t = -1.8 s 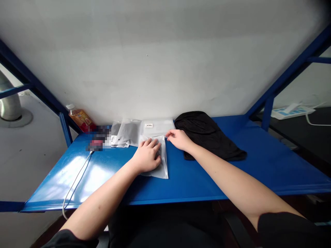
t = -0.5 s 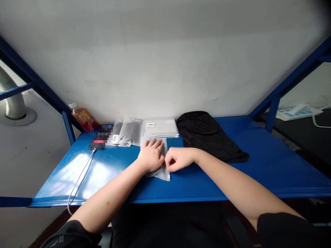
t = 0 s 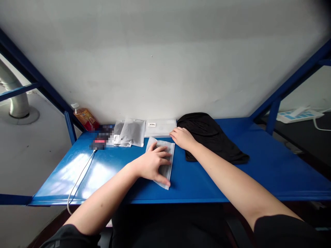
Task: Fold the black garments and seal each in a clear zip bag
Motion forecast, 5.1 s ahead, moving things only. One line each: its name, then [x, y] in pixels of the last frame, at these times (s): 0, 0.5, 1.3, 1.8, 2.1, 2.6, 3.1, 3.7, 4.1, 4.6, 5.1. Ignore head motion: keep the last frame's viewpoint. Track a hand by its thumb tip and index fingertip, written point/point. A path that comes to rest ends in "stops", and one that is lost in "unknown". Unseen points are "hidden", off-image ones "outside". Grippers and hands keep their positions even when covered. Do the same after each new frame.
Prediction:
clear zip bag with black garment: [160, 161] [153, 142] [145, 135] [145, 135] [141, 133] stops
black garment: [209, 138] [209, 138] [209, 139] [204, 137] [204, 137] [181, 149] [165, 154] [165, 151] [154, 155] [157, 155] [158, 145]
clear zip bag: [161, 128] [163, 122] [165, 129] stops
left hand: [169, 182]/[173, 166] [156, 153]/[157, 139] [144, 137]/[145, 130] [148, 139]/[149, 133] [152, 140]/[155, 136] [156, 153]/[159, 141] [162, 151]/[165, 144] [186, 180]/[191, 171] [153, 153]/[146, 157] [153, 139]/[153, 137] [150, 139]/[144, 125]
right hand: [171, 136]/[170, 137] [178, 127]/[175, 129] [187, 127]/[187, 125] [205, 123]/[208, 124] [201, 114]/[199, 116] [200, 123]/[189, 116] [172, 130]/[173, 132] [179, 124]/[183, 126] [168, 130]/[168, 131] [163, 137]/[162, 133] [162, 144]/[169, 128]

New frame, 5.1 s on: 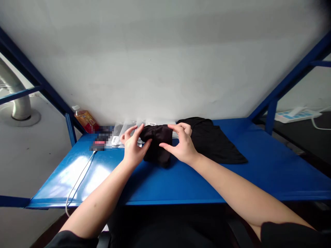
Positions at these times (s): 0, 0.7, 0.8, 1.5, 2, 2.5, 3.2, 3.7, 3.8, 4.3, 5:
black garment: [157, 144] [163, 156] [163, 155] [161, 161] [157, 146] [161, 144] [173, 134] [166, 139] [164, 142] [162, 150] [163, 137]
clear zip bag: [160, 123] [160, 123] [160, 123] [160, 123] [160, 123] [160, 123] [159, 128] [147, 133] [147, 132] [153, 128] [159, 137]
left hand: [149, 139]/[143, 125] [160, 148]/[153, 136] [160, 150]/[154, 137] [161, 175]/[160, 144] [153, 149]/[155, 143] [151, 138]/[148, 130] [147, 140]/[149, 138] [149, 143]/[150, 142] [149, 143]/[150, 144] [148, 139]/[150, 133] [160, 154]/[165, 138]
right hand: [161, 144]/[168, 127] [165, 147]/[166, 138] [166, 148]/[167, 139] [164, 176]/[159, 145] [161, 156]/[159, 144] [158, 146]/[156, 142] [172, 130]/[170, 131] [163, 140]/[163, 138] [162, 143]/[160, 139] [159, 145]/[155, 137] [159, 144]/[161, 137]

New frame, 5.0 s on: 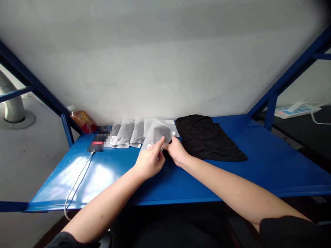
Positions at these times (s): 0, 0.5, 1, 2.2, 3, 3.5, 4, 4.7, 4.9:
black garment: [161, 136] [154, 139] hidden hidden hidden hidden hidden hidden hidden
clear zip bag: [156, 137] [156, 144] [156, 154] [157, 161] [158, 159] [156, 138] [160, 137] [162, 133] [162, 133]
clear zip bag: [171, 126] [171, 126] [171, 126] [171, 126] [161, 126] [157, 122] [156, 123] [142, 126] [135, 125]
left hand: [158, 154]/[163, 138] [168, 157]/[171, 144] [162, 150]/[160, 137] [164, 157]/[164, 146] [171, 173]/[169, 162] [158, 152]/[158, 136] [156, 142]/[155, 137] [144, 135]/[140, 129] [139, 133]/[134, 129]
right hand: [157, 143]/[159, 136] [155, 142]/[155, 146] [156, 156]/[156, 155] [169, 163]/[171, 163] [174, 134]/[172, 135] [174, 128]/[170, 129] [166, 139]/[165, 133] [183, 132]/[184, 132] [182, 131]/[180, 133]

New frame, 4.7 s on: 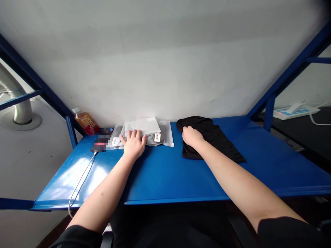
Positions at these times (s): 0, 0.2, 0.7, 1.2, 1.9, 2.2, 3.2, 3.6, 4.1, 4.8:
black garment: [208, 139] [203, 140] [180, 148] [179, 147] [159, 149] [160, 150] [159, 144] [161, 148] [164, 158] [165, 166]
clear zip bag: [143, 127] [136, 126] [133, 127] stops
left hand: [145, 136]/[141, 130] [140, 134]/[135, 130] [164, 153]/[168, 145] [168, 165]/[178, 155] [156, 147]/[151, 152] [153, 146]/[148, 149] [151, 148]/[144, 128] [156, 142]/[147, 127] [165, 168]/[164, 143] [165, 179]/[163, 152]
right hand: [183, 133]/[184, 133] [182, 132]/[180, 134] [183, 135]/[182, 124] [176, 128]/[177, 125] [164, 136]/[162, 129] [166, 140]/[170, 142] [169, 132]/[168, 125] [162, 150]/[161, 127] [166, 165]/[160, 139] [168, 179]/[159, 151]

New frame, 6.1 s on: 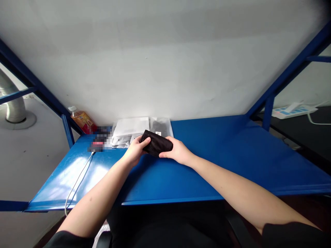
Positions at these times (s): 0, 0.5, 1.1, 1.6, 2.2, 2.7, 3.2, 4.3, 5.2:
black garment: [156, 144] [157, 145] [169, 136] [171, 137] [166, 146] [165, 145] [160, 146] hidden hidden
clear zip bag: [132, 126] [132, 126] [133, 126] [132, 126] [148, 138] [155, 139] [158, 149] [160, 163] [157, 163]
left hand: [152, 138]/[152, 137] [153, 139]/[152, 136] [131, 133]/[132, 129] [126, 133]/[127, 136] [154, 143]/[154, 145] [159, 148]/[161, 148] [161, 150]/[161, 137] [166, 159]/[168, 146] [165, 157]/[164, 142]
right hand: [159, 156]/[161, 143] [161, 152]/[160, 144] [164, 141]/[166, 134] [167, 135]/[166, 133] [162, 145]/[160, 141] [161, 140]/[160, 136] [157, 157]/[154, 145] [169, 144]/[167, 141] [174, 185]/[177, 184]

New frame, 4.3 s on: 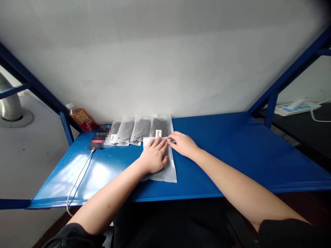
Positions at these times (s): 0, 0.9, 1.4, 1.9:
clear zip bag: [160, 161] [158, 162] [162, 158] [174, 129]
left hand: [167, 157]/[169, 144] [166, 156]/[165, 140] [163, 145]/[160, 137] [120, 130]/[118, 127]
right hand: [170, 142]/[167, 139] [175, 184]/[178, 183] [160, 157]/[169, 154] [180, 127]/[182, 124]

